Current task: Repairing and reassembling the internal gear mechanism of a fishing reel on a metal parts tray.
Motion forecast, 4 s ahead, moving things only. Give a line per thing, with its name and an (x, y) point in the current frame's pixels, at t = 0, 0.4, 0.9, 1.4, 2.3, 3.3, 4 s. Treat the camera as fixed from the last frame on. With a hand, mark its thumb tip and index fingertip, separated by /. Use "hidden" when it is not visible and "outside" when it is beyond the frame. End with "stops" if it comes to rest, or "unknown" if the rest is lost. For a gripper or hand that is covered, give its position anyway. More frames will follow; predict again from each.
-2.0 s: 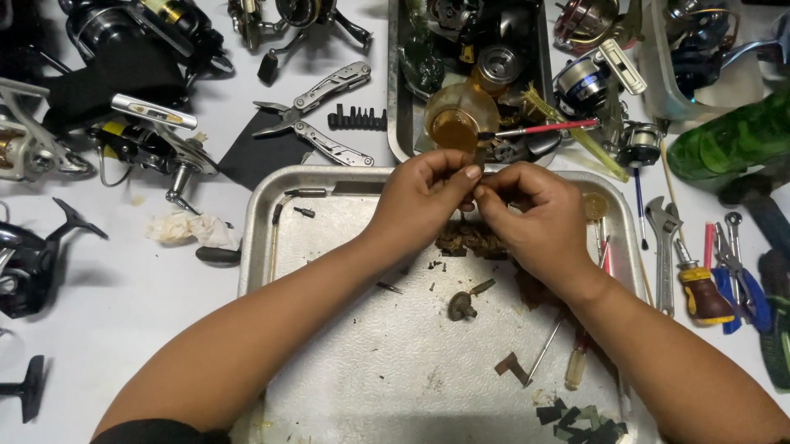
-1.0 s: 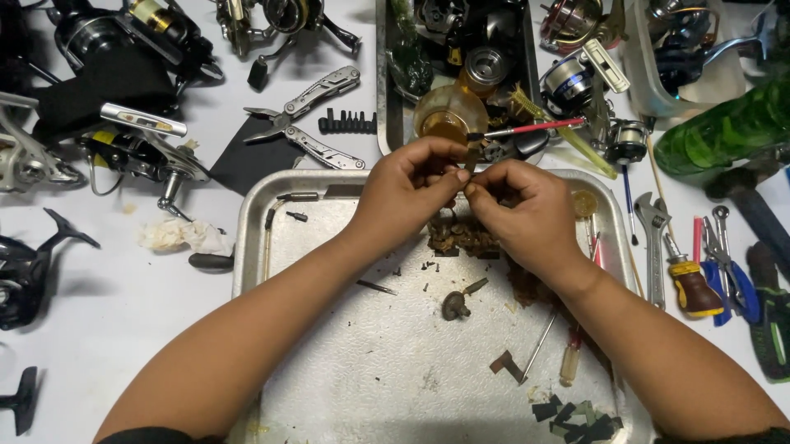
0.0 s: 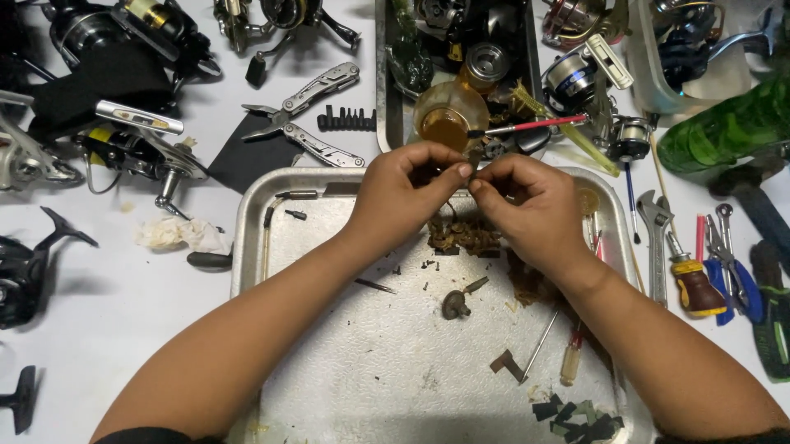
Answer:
small strip of sandpaper: (472, 162) (470, 165) (468, 163) (467, 159) (468, 165) (468, 168) (441, 136)
left hand: (465, 170)/(465, 162) (468, 172)/(470, 161) (467, 171)/(469, 157) (464, 168)/(472, 166) (468, 172)/(478, 168) (469, 178)/(479, 171) (442, 150)/(447, 150)
right hand: (474, 182)/(475, 180) (469, 189)/(472, 187) (467, 187)/(473, 187) (465, 192)/(472, 194) (470, 186)/(475, 193) (468, 184)/(476, 195) (475, 188)/(479, 187)

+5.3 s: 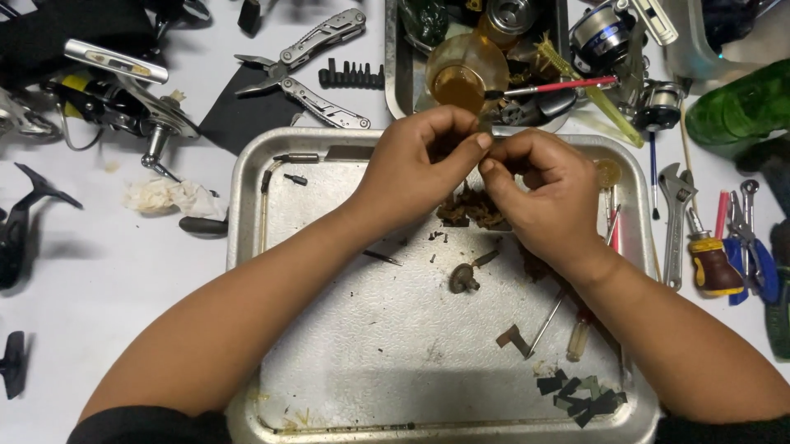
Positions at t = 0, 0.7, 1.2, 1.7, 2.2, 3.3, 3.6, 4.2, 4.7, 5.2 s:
right hand: (487, 161)/(491, 164) (487, 155)/(491, 153) (488, 155)/(491, 153) (488, 155)/(490, 154) (483, 157)/(486, 156) (484, 150)/(485, 148) (481, 154)/(484, 151) (487, 149)/(489, 147) (481, 156)/(482, 153) (487, 155)/(492, 155)

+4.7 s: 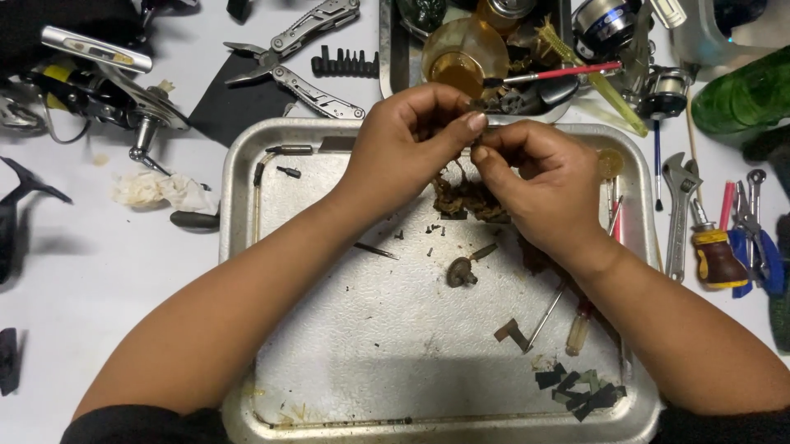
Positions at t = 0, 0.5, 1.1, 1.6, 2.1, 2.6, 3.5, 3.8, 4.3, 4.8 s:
small strip of sandpaper: (475, 109) (479, 122) (476, 120) (477, 118) (476, 110) (479, 109) (480, 118) (478, 116) (482, 119) (481, 126)
left hand: (481, 117)/(479, 113) (486, 138)/(482, 126) (484, 136)/(480, 131) (483, 131)/(482, 136) (483, 118)/(479, 128) (484, 117)/(479, 128) (488, 131)/(481, 132) (483, 130)/(477, 129) (484, 128)/(480, 136) (485, 135)/(480, 130)
right hand: (478, 147)/(480, 143) (485, 145)/(490, 145) (481, 147)/(488, 156) (476, 154)/(481, 160) (471, 153)/(475, 156) (474, 151)/(481, 153) (476, 155)/(485, 155) (475, 151)/(481, 153) (473, 160)/(478, 160) (482, 150)/(485, 151)

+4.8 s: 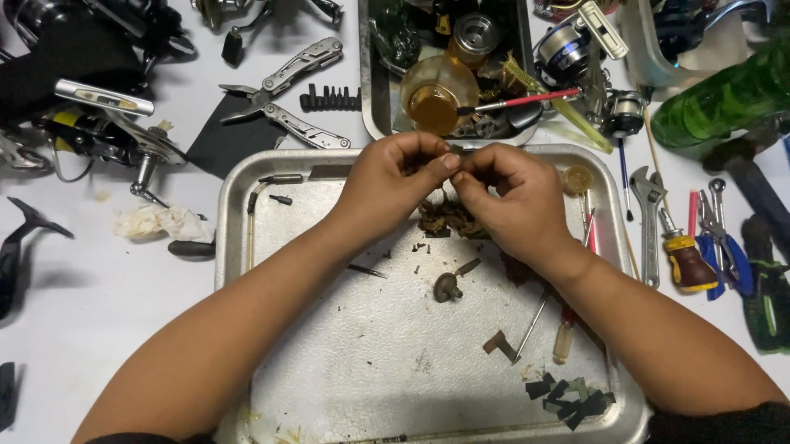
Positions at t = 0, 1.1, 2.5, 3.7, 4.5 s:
small metal pinion gear: (454, 171) (452, 170) (455, 169) (462, 151) (455, 166)
small strip of sandpaper: (454, 152) (457, 146) (460, 143) (451, 135) (448, 145)
left hand: (458, 160)/(454, 155) (458, 151)/(454, 157) (465, 143)/(460, 156) (448, 154)/(450, 133) (443, 157)/(448, 152)

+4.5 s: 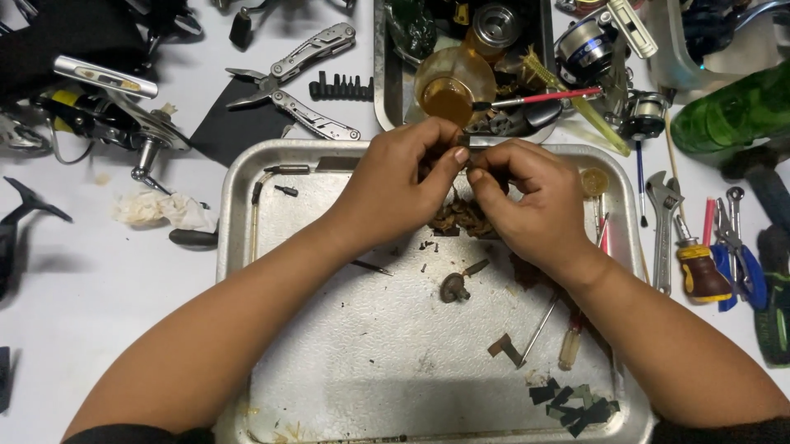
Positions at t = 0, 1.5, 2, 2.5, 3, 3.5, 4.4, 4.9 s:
small strip of sandpaper: (464, 142) (468, 145) (466, 129) (473, 131) (482, 145) (484, 148) (492, 140) (493, 138)
left hand: (458, 154)/(463, 148) (461, 158)/(467, 153) (460, 166)/(465, 125) (463, 169)/(452, 94) (462, 171)/(465, 166) (461, 168)/(467, 168) stops
right hand: (476, 165)/(475, 173) (467, 166)/(468, 179) (474, 158)/(477, 149) (481, 159)/(482, 145) (477, 155)/(479, 151) (483, 156)/(477, 162) (500, 147)/(483, 167) (499, 144)/(486, 163)

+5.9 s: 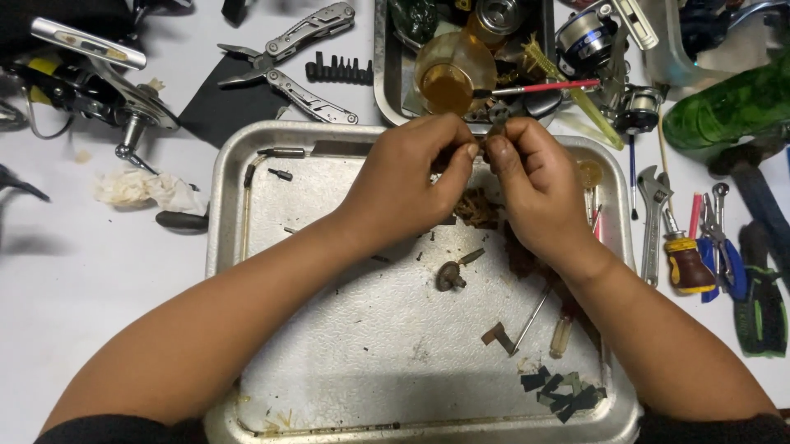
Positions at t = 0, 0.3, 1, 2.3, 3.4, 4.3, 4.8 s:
small strip of sandpaper: (496, 125) (494, 126) (498, 121) (499, 126) (489, 126) (485, 127) (479, 139)
left hand: (471, 154)/(471, 155) (466, 152)/(466, 158) (474, 155)/(472, 162) (474, 148)/(479, 156) (461, 124)/(464, 117) (451, 146)/(456, 112) (465, 157)/(470, 117)
right hand: (500, 135)/(488, 151) (494, 134)/(483, 146) (506, 127)/(490, 150) (496, 131)/(491, 146) (487, 136)/(485, 143) (483, 143)/(491, 107) (478, 155)/(479, 146)

